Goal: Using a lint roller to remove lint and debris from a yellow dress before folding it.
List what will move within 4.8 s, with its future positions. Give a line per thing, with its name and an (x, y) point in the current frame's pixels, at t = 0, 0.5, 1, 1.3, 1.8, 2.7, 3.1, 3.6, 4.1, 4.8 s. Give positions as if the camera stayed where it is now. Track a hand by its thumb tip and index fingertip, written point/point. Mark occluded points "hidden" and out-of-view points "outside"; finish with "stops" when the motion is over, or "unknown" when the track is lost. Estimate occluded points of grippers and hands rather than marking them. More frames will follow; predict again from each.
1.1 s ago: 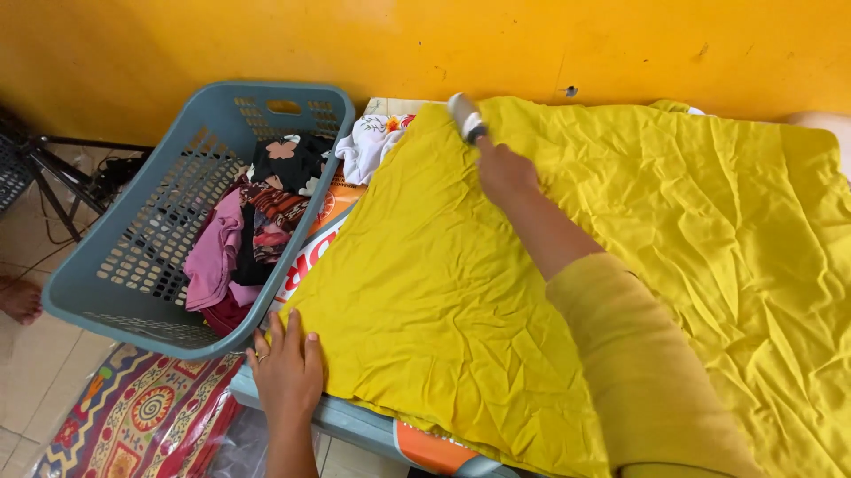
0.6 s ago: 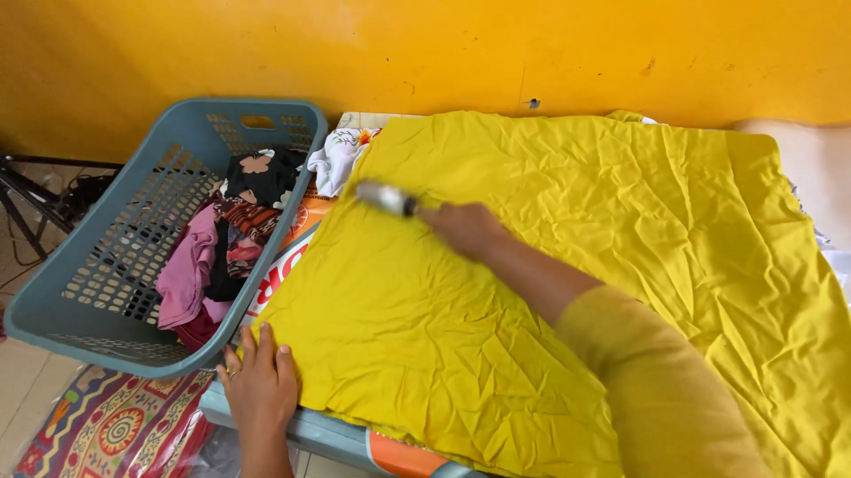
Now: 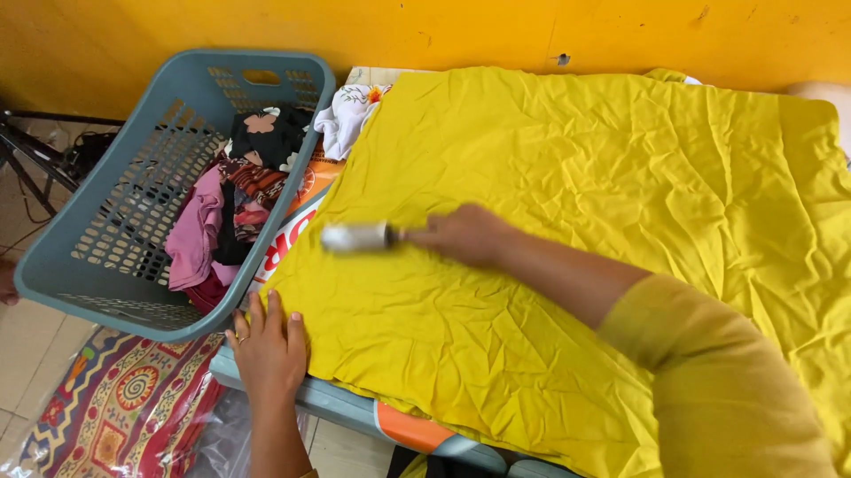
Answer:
lint roller with gray handle: (374, 236) (381, 244) (456, 118) (489, 176) (466, 234) (509, 126) (545, 113) (437, 286) (436, 320) (462, 405)
left hand: (293, 312)/(270, 290) (327, 212)/(322, 191) (373, 212)/(356, 190) (366, 209)/(350, 189) (368, 211)/(351, 190) (367, 212)/(351, 189) stops
right hand: (427, 248)/(412, 236) (436, 241)/(416, 230) (484, 159)/(487, 145) (536, 181)/(531, 171) (524, 217)/(513, 206) (540, 177)/(537, 151) (547, 173)/(555, 147) (501, 271)/(481, 261) (510, 304)/(479, 299) (500, 330)/(474, 335)

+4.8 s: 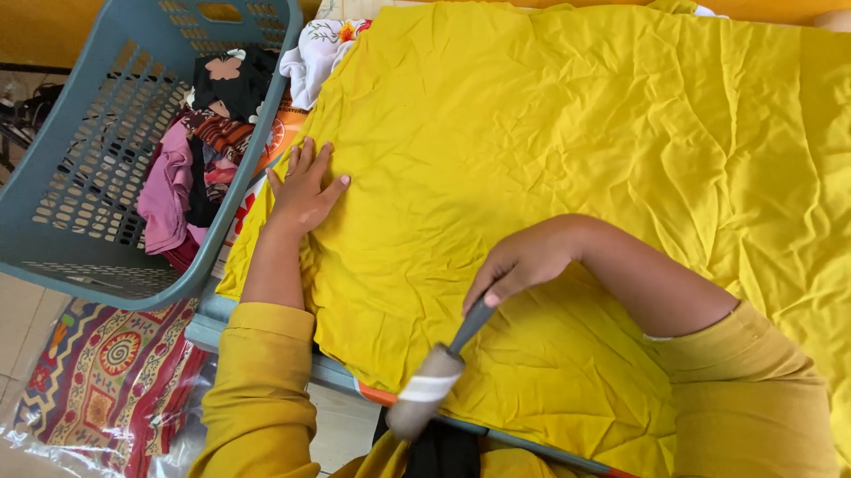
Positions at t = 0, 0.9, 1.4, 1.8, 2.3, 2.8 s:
lint roller with gray handle: (441, 368) (533, 77) (534, 82) (481, 240) (455, 310) (510, 193)
left hand: (346, 175)/(331, 144) (345, 172)/(328, 145) (345, 173)/(328, 144) (346, 173)/(329, 144) (363, 183)/(329, 143) (370, 191)/(333, 140)
right hand: (481, 293)/(455, 298) (591, 115)/(582, 96) (592, 116)/(573, 99) (555, 192)/(530, 192) (536, 280)/(501, 266) (586, 216)/(562, 194)

